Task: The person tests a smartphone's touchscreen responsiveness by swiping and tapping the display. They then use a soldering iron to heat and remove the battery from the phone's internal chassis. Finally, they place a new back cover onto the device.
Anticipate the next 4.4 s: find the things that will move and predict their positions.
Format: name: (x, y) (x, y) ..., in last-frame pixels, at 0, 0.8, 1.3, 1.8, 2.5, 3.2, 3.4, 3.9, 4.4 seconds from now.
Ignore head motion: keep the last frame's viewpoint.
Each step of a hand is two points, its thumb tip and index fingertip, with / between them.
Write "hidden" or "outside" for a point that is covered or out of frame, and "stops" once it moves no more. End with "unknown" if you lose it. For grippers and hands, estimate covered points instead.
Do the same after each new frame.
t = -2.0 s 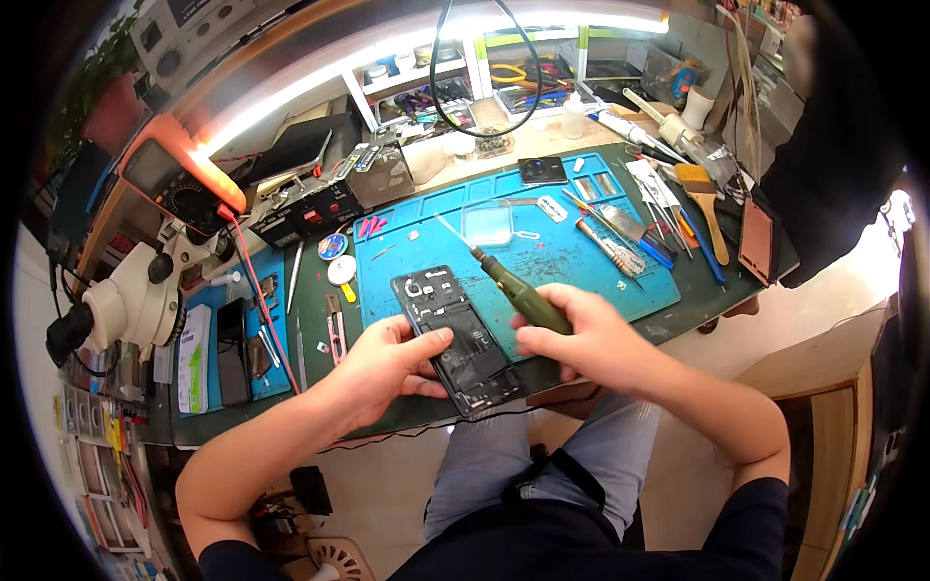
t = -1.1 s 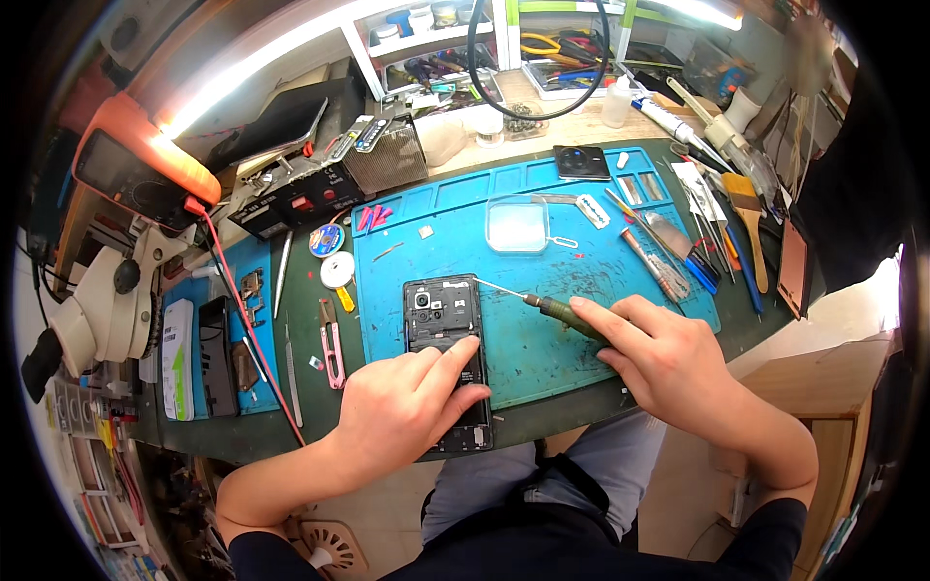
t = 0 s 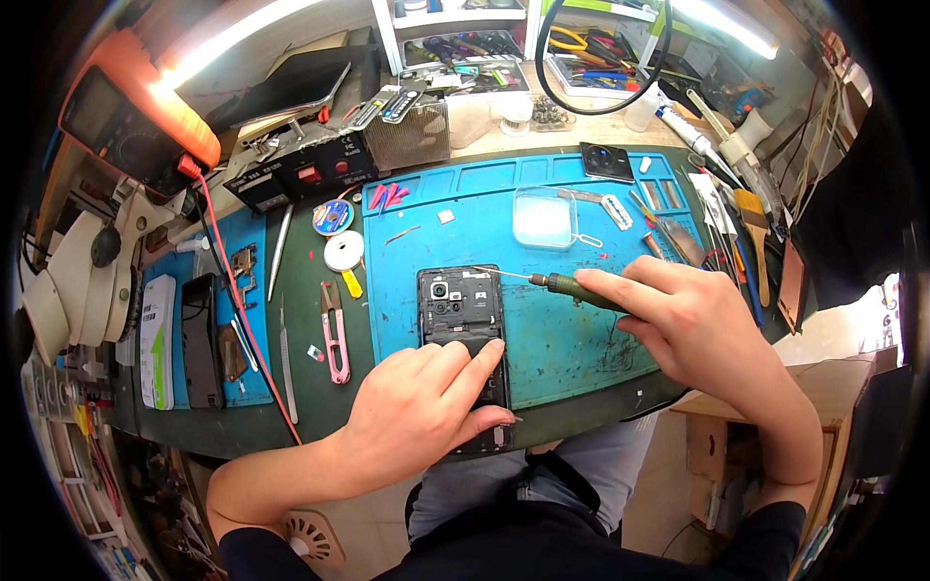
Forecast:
green rotary tool with thin metal tip: (584, 292) (579, 287) (573, 283) (560, 281) (550, 280) (573, 274) (612, 338) (612, 433) (641, 470)
left hand: (500, 423)/(498, 345) (500, 422)/(499, 343) (498, 420)/(496, 343) (501, 419)/(494, 342) (502, 419)/(491, 345) (504, 415)/(497, 339) (482, 385)/(483, 339) (470, 432)/(482, 423) (388, 468)/(393, 469)
right hand: (638, 325)/(592, 278) (624, 314)/(583, 274) (620, 312)/(576, 269) (613, 311)/(563, 270) (603, 310)/(550, 268) (617, 304)/(569, 257) (656, 365)/(617, 322) (651, 457)/(616, 421) (665, 497)/(640, 449)

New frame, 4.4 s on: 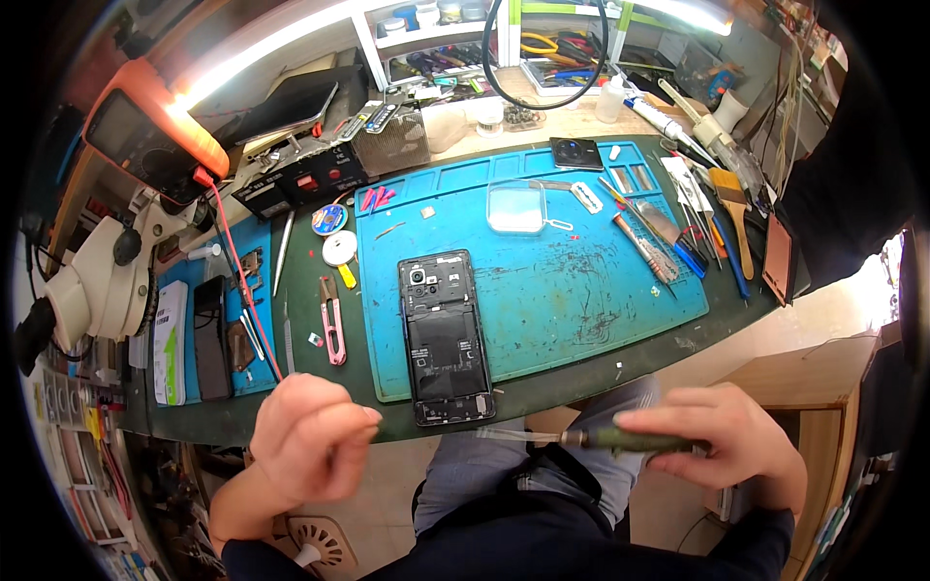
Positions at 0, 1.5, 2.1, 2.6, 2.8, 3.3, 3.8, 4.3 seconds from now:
green rotary tool with thin metal tip: (622, 439) (565, 275) (500, 270) (501, 281) (505, 299) (512, 320) stops
left hand: (374, 438)/(377, 437) (449, 437)/(452, 373) (456, 438)/(455, 376) (458, 436)/(460, 376) (457, 438)/(462, 394) (429, 430)/(421, 410) (427, 413)/(397, 361) (401, 367)/(388, 329)
right hand: (652, 469)/(616, 415) (610, 308)/(563, 260) (554, 293)/(496, 255) (569, 301)/(506, 272) (573, 314)/(512, 286) (579, 330)/(513, 308) (583, 332)/(515, 310) (590, 330)/(521, 306)

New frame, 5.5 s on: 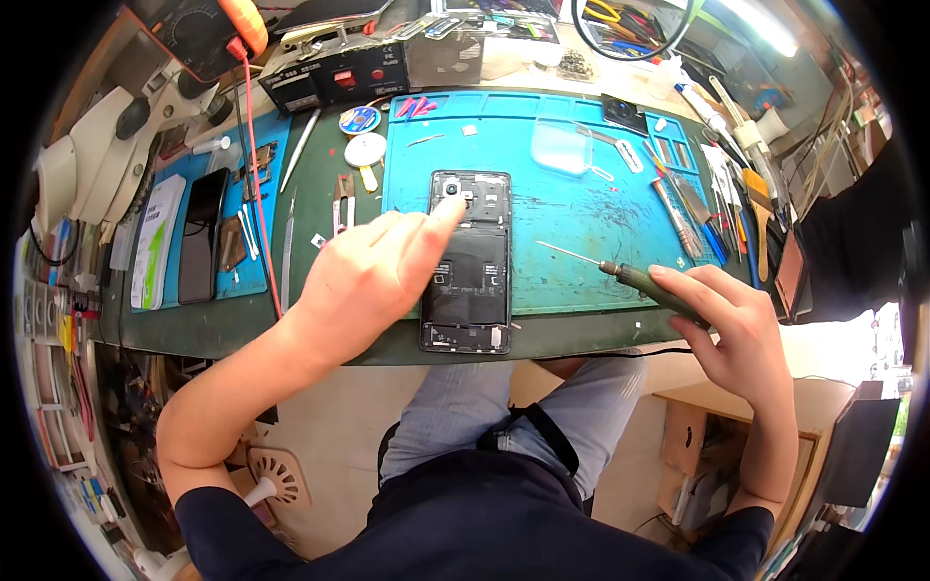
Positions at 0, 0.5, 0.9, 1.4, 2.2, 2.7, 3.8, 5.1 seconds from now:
opened black smartphone: (469, 261) (469, 261) (469, 254) (510, 237) (503, 238) hidden (502, 237) (502, 238)
green rotary tool with thin metal tip: (648, 286) (663, 295) (677, 302) (692, 300) (671, 275) (666, 272) (659, 279) (665, 286)
left hand: (418, 248)/(455, 198) (364, 321)/(407, 258) (442, 303)/(511, 294) (477, 285)/(532, 204) (519, 360)/(528, 258) unknown
right hand: (680, 322)/(658, 270) (688, 335)/(675, 282) (692, 340)/(687, 290) (703, 341)/(703, 290) (710, 313)/(687, 264) (708, 312)/(684, 263) (714, 338)/(680, 270) (711, 344)/(682, 275)

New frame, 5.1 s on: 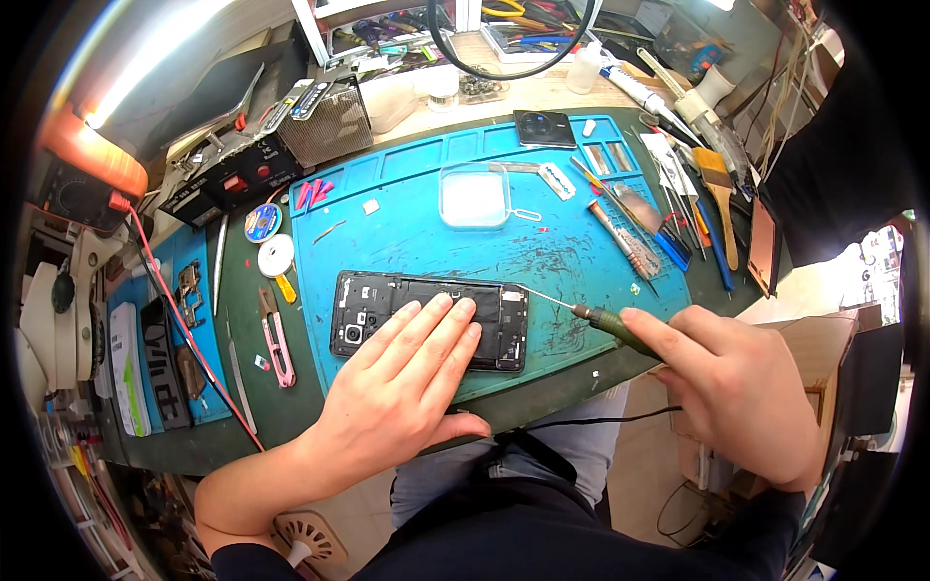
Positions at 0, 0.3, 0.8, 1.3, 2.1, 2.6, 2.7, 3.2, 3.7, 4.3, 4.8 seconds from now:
green rotary tool with thin metal tip: (618, 328) (619, 325) (585, 315) (555, 306) (530, 297) (482, 291) (473, 287) (449, 287) (444, 298) (445, 317) (445, 294)
right hand: (679, 376)/(634, 316) (680, 373)/(638, 313) (645, 363)/(602, 305) (619, 349)/(564, 293) (596, 339)/(540, 285) (554, 329)/(494, 276) (545, 326)/(485, 275) (514, 317)/(461, 274) (523, 329)/(454, 286) (533, 351)/(454, 304) (532, 333)/(455, 285)

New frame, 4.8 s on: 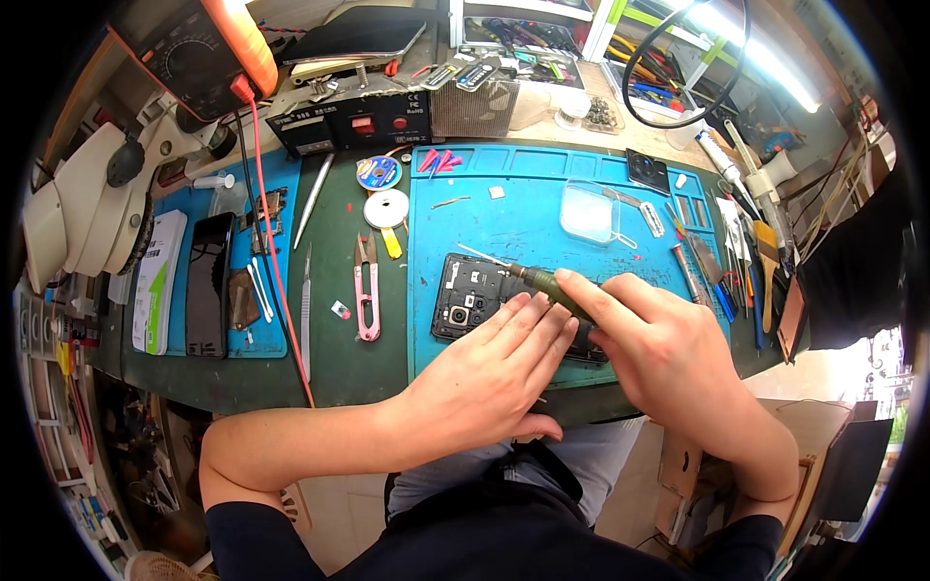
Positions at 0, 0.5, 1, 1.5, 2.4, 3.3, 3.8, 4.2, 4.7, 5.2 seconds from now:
green rotary tool with thin metal tip: (554, 289) (547, 302) (550, 298) (589, 276) (597, 533) (307, 485) hidden hidden hidden hidden
left hand: (551, 434)/(564, 322) (551, 434)/(563, 323) (550, 432)/(561, 324) (558, 414)/(568, 326) (469, 506)/(489, 506) (290, 474)/(310, 458) (128, 307)/(121, 296) unknown
right hand: (616, 342)/(569, 283) (612, 350)/(564, 289) (613, 347)/(565, 289) (627, 341)/(600, 270) (617, 538)/(612, 528) (431, 537)/(400, 513) (570, 453)/(569, 416) (784, 335)/(807, 325) (791, 346)/(806, 343) (682, 312)/(689, 284)

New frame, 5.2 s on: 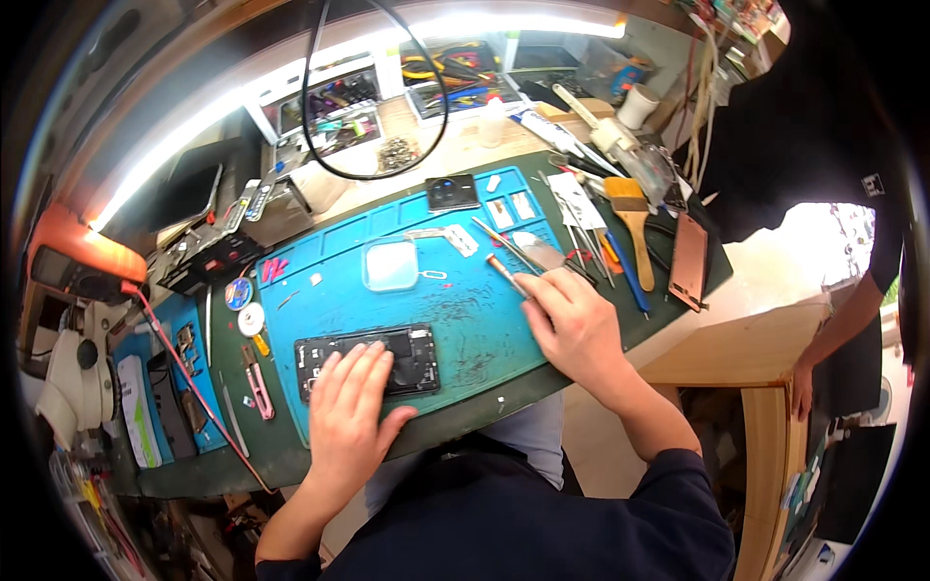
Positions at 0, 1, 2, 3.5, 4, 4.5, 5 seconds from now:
black square camera cover: (452, 193) (452, 193) (452, 193) (405, 392) (389, 449) (365, 335) (343, 370)
left hand: (404, 406)/(382, 357) (422, 425)/(411, 389) (430, 417)/(415, 370) (351, 428)/(425, 348) (424, 494)/(358, 410) (333, 430)/(251, 367) (310, 418)/(287, 385)
right hand: (532, 307)/(527, 279) (439, 380)/(414, 355) (540, 284)/(539, 262) (450, 396)/(363, 351) (422, 479)/(394, 440) (386, 375)/(354, 335) (371, 393)/(334, 361)

